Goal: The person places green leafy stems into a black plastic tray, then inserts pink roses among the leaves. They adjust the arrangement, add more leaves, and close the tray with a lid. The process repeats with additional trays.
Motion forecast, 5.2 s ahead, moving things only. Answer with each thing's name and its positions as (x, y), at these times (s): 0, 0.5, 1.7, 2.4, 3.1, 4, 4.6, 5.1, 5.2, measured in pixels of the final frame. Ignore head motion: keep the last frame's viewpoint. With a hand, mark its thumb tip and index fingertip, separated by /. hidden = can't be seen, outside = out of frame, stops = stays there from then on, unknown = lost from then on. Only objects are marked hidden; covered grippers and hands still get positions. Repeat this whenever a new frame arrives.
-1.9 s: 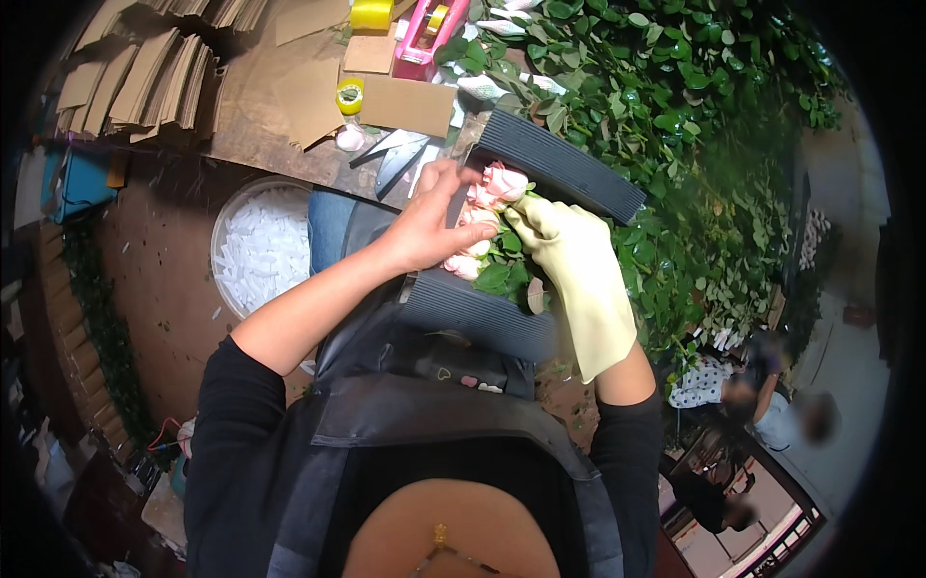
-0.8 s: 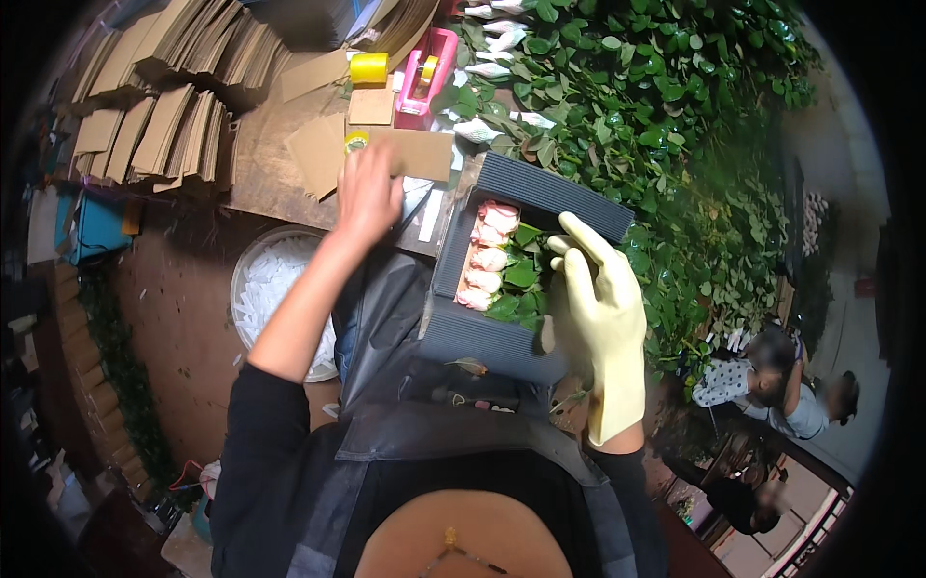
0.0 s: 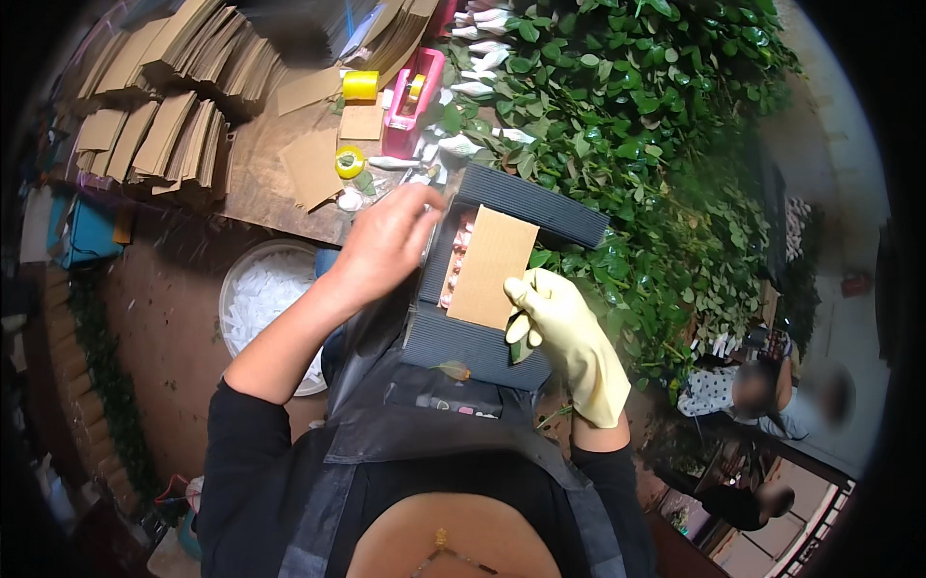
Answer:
black corrugated wrapping sheet: (503, 275) (503, 275) (506, 274) (495, 258) (487, 259) stops
brown cardboard strip: (492, 267) (492, 274) (488, 226) hidden hidden hidden hidden hidden hidden
black and silver stapler: (397, 215) (397, 215) (397, 215) (397, 215) (416, 237) hidden hidden hidden hidden
left hand: (435, 219)/(435, 205) (482, 298)/(505, 230) (463, 310)/(490, 279) (471, 278)/(462, 271) (398, 270)/(407, 232) (379, 283)/(377, 271) (391, 237)/(393, 230) (413, 195)/(421, 183) (403, 199)/(411, 184)
right hand: (514, 281)/(514, 298) (499, 275)/(506, 294) (520, 251)/(528, 233) (513, 275)/(502, 251) (518, 295)/(509, 258) (526, 283)/(516, 252) (525, 283)/(512, 250) stops

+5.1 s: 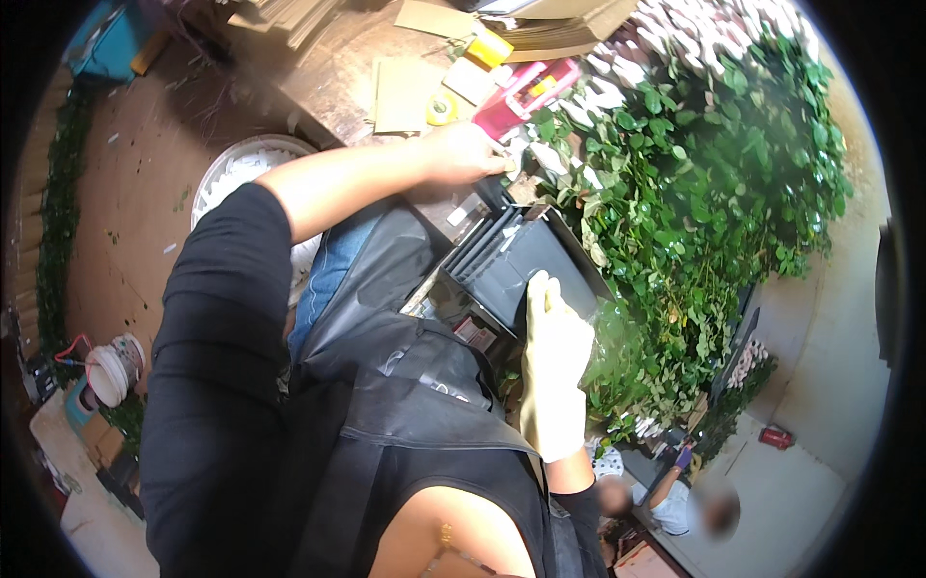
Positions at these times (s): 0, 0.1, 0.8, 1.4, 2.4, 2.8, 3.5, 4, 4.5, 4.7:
black corrugated wrapping sheet: (521, 267) (522, 266) (534, 288) (521, 281) (558, 295) (538, 289) (538, 289) (536, 286) (533, 285) (542, 289)
black and silver stapler: hidden hidden (576, 356) (546, 353) (492, 220) (468, 179) (470, 190) stops
left hand: (479, 172)/(492, 167) (470, 171)/(485, 163) (495, 314)/(567, 282) (504, 319)/(552, 288) (470, 263)/(488, 196) (453, 192)/(469, 164) (481, 114)/(463, 113) (487, 137)/(472, 134) (469, 261)/(448, 233) (503, 111)/(493, 95)
right hand: (546, 311)/(545, 277) (545, 309)/(546, 275) (531, 360)/(558, 338) (523, 384)/(551, 363) (543, 317)/(571, 279) (583, 354)/(603, 332) (533, 347)/(543, 318) (550, 366)/(565, 338) (553, 353)/(563, 324) (548, 329)/(553, 295)

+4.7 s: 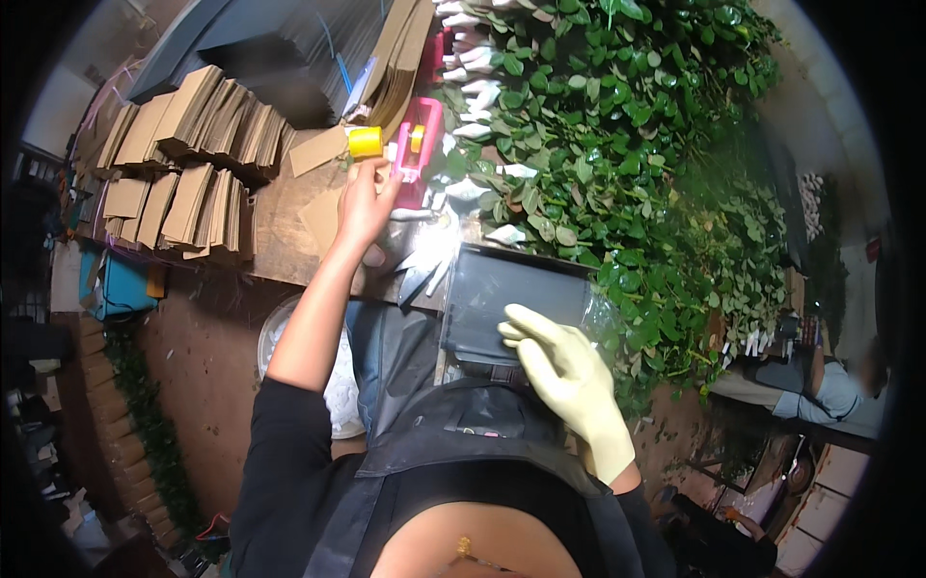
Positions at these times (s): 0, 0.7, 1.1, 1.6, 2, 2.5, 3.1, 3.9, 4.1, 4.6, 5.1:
black corrugated wrapping sheet: (518, 306) (517, 304) (517, 304) (517, 304) (517, 304) (523, 300) (599, 360) (651, 458) (608, 474) (556, 530) (600, 504)
bunch of pink roses: hidden hidden hidden hidden hidden hidden (603, 370) (648, 458) (605, 468) (557, 520) (606, 496)
left hand: (398, 187)/(385, 179) (363, 253)/(380, 252) (402, 212)/(405, 217) (590, 248)/(588, 236) (572, 230)/(600, 205) (359, 271)/(356, 255) (516, 311)/(557, 285) (589, 483)/(638, 454) (516, 436)/(543, 411) (499, 402)/(517, 385) (482, 402)/(504, 388)
right hand: (519, 347)/(510, 313) (392, 289)/(382, 290) (400, 314)/(404, 311) (600, 359)/(574, 361) (528, 355)/(519, 356) (444, 357)/(439, 319) (645, 458)/(595, 471) (659, 477)/(656, 460) (609, 506)/(606, 490) (548, 563)/(542, 553) (579, 464)/(576, 453)

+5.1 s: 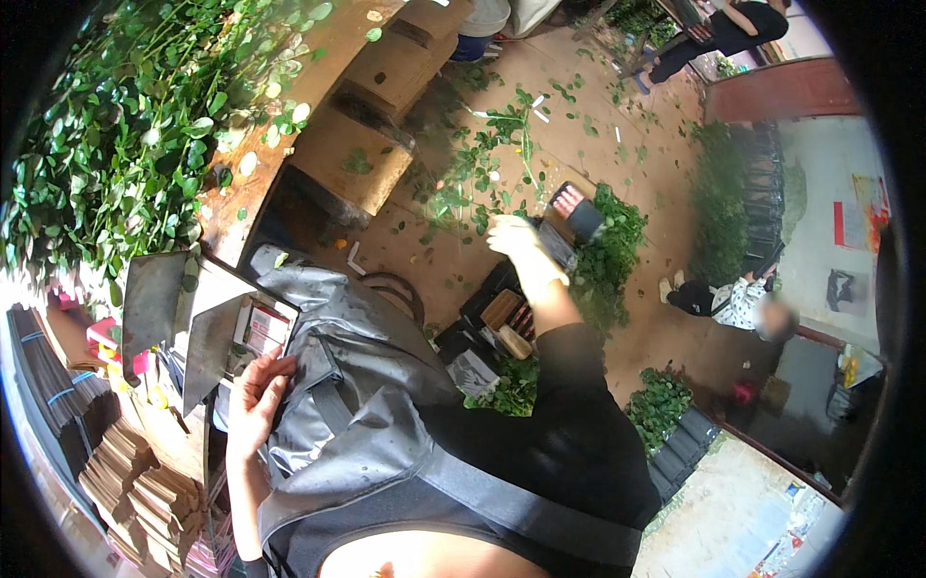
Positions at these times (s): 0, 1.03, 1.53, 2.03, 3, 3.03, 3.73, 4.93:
black corrugated wrapping sheet: hidden hidden hidden hidden (90, 461) (93, 457) (220, 326) (179, 284)
left hand: (279, 382)/(277, 350) (103, 460)/(94, 461) (98, 518)/(97, 519) unknown
right hand: (504, 222)/(493, 219) (211, 413)/(192, 404) (223, 367)/(250, 353) (167, 405)/(128, 382) (28, 352)/(21, 358) (47, 352)/(43, 353) (132, 367)/(120, 354) (165, 417)/(146, 414)

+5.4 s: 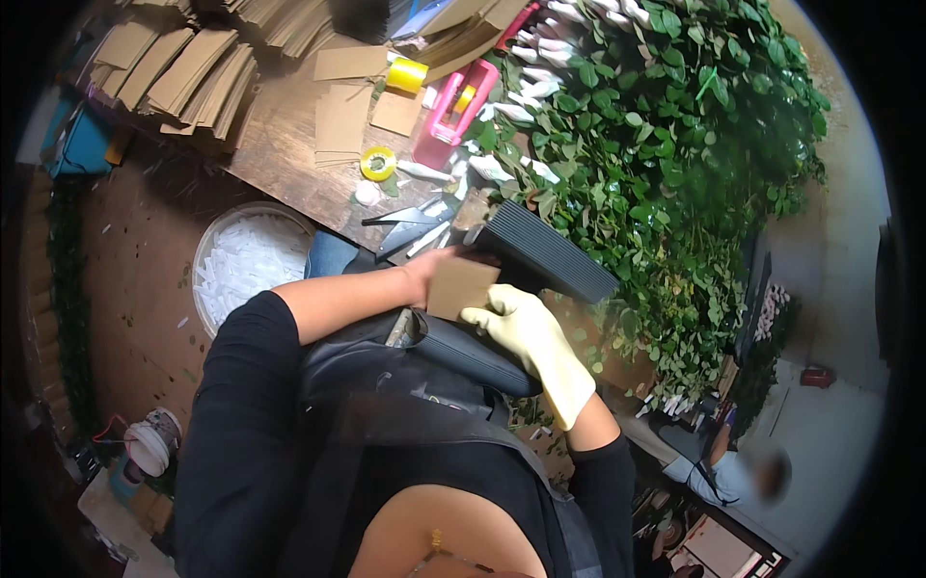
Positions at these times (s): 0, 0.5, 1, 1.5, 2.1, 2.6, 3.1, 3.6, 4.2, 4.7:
small brown cardboard square: (462, 289) (473, 287) (477, 281) (486, 284) (496, 273) (494, 271) (494, 271) hidden hidden hidden
leafy rose stem with netted bud: hidden hidden hidden (581, 273) (491, 337) (501, 338) (505, 337) (500, 340) (494, 345) hidden
leafy rose stem with netted bud: hidden hidden hidden hidden hidden (583, 167) (602, 191) (522, 330) (510, 334) (512, 336)
left hand: (468, 306)/(494, 280) (431, 292)/(454, 279) (435, 311)/(459, 293) (427, 305)/(455, 292) (431, 320)/(450, 300) (431, 318)/(448, 307) (431, 314)/(446, 303) (424, 287)/(449, 260) (430, 316)/(457, 290) (435, 297)/(458, 284)
right hand: (465, 312)/(478, 312) (457, 304)/(464, 314) (463, 309)/(467, 302) (592, 273)/(598, 258) (531, 354)/(528, 348) (615, 223)/(622, 213) (660, 246)/(662, 228) (589, 333)/(583, 331) (569, 343)/(571, 329) (654, 289)/(662, 265)

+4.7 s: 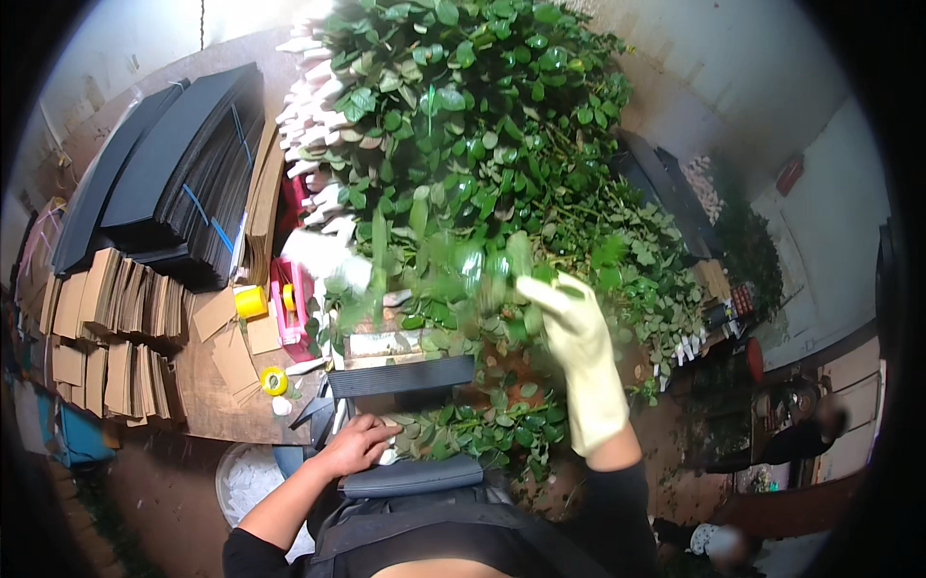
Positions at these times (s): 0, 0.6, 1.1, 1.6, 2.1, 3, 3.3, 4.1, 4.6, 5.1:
leafy rose stem with netted bud: (456, 270) (474, 415) (473, 418) (472, 421) (466, 420) hidden hidden hidden hidden hidden
bunch of leafy roses with netted buds: (456, 43) (456, 43) (437, 33) (480, 184) (471, 305) (458, 303) (458, 303) hidden hidden hidden
leafy rose stem with netted bud: hidden hidden hidden hidden hidden (446, 385) (480, 403) (465, 414) hidden hidden
leafy rose stem with netted bud: hidden hidden hidden hidden hidden hidden hidden (492, 278) (461, 361) (441, 403)
left hand: (386, 447)/(396, 426) (387, 449)/(390, 417) (380, 459)/(394, 431) (385, 451)/(390, 419) (381, 451)/(386, 417) (383, 428)/(380, 414) (383, 425)/(367, 394) (387, 425)/(375, 402) (392, 423)/(380, 401) (390, 425)/(382, 419)
right hand: (536, 315)/(516, 296) (503, 307)/(499, 272) (450, 40)/(448, 19) (458, 181)/(444, 153) (487, 297)/(482, 287) (571, 319)/(549, 312) (535, 381)/(549, 384) (571, 275)/(567, 263) (564, 337)/(545, 324) (438, 419)/(442, 400)

